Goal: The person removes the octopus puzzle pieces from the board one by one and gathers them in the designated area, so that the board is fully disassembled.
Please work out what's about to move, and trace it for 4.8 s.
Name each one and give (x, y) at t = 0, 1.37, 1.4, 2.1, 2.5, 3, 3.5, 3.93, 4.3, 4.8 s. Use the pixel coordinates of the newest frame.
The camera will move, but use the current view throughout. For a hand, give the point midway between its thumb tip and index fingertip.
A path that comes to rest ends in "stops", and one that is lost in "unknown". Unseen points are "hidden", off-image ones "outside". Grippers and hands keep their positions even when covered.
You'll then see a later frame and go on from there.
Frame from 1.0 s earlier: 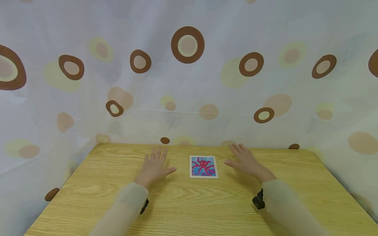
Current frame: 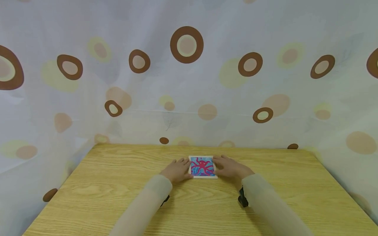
wooden octopus puzzle board: (203, 167) (202, 199) stops
light blue corner piece with red tentacle tip: (194, 161) (193, 189) (193, 189) (192, 189) (192, 189) (192, 189) (192, 189) (193, 188) (200, 180) (231, 167)
light blue edge piece with two red tabs: (201, 160) (201, 188) stops
light blue corner piece with red curve: (209, 161) (210, 189) (210, 189) hidden hidden hidden hidden hidden (210, 190) (210, 190)
blue edge piece with red tentacle stripe: (194, 167) (193, 198) stops
red octopus body puzzle piece: (202, 166) (202, 198) stops
blue edge piece with curled red tentacles: (210, 167) (211, 199) stops
left hand: (197, 167) (194, 200) (194, 200) unknown
right hand: (216, 163) (218, 194) (218, 195) (203, 187) (197, 187) (197, 188) (198, 185) (199, 183) (206, 175) (235, 163)

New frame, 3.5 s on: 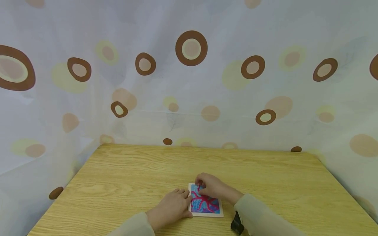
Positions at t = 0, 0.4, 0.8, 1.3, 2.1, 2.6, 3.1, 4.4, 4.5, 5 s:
light blue corner piece with red tentacle tip: (196, 189) (196, 188) (203, 180) (233, 168) (235, 172) stops
right hand: (201, 186) (202, 184) (209, 176) (237, 164) (239, 167) (237, 165) (218, 172) (204, 190) (204, 190) (205, 187)

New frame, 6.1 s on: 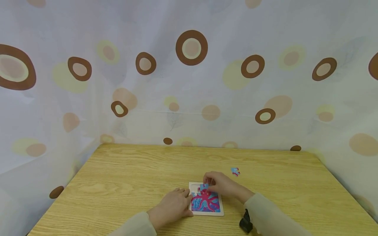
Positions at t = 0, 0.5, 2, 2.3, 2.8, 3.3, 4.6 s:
light blue edge piece with two red tabs: (204, 187) (218, 175) (270, 171) stops
right hand: (209, 184) (223, 169) (272, 166) (272, 165) (253, 156) (224, 173) (214, 185)

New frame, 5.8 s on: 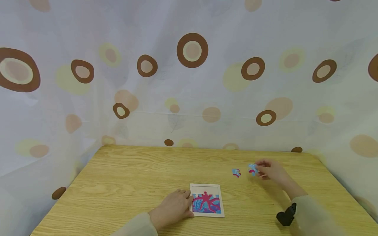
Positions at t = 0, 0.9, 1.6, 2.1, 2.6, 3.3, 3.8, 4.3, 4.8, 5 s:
light blue corner piece with red curve: (253, 170) hidden (310, 178) stops
left hand: (199, 204) (199, 203) (199, 203) (199, 203) (199, 203) (198, 203) (199, 195) stops

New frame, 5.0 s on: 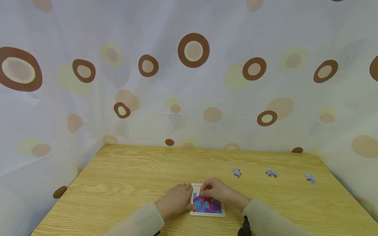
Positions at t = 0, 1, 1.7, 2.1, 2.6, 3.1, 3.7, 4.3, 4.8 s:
blue edge piece with red tentacle stripe: (198, 198) (238, 194) (248, 206) stops
right hand: (204, 191) (243, 186) (251, 197) (251, 198) (244, 190) (218, 190) (210, 192) (210, 191) (211, 188)

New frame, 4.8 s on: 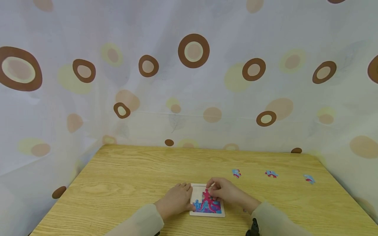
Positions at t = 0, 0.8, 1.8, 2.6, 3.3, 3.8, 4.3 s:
red octopus body puzzle piece: (207, 195) (232, 189) (291, 207) hidden hidden (291, 209) (291, 209)
right hand: (211, 188) (237, 183) (292, 199) unknown

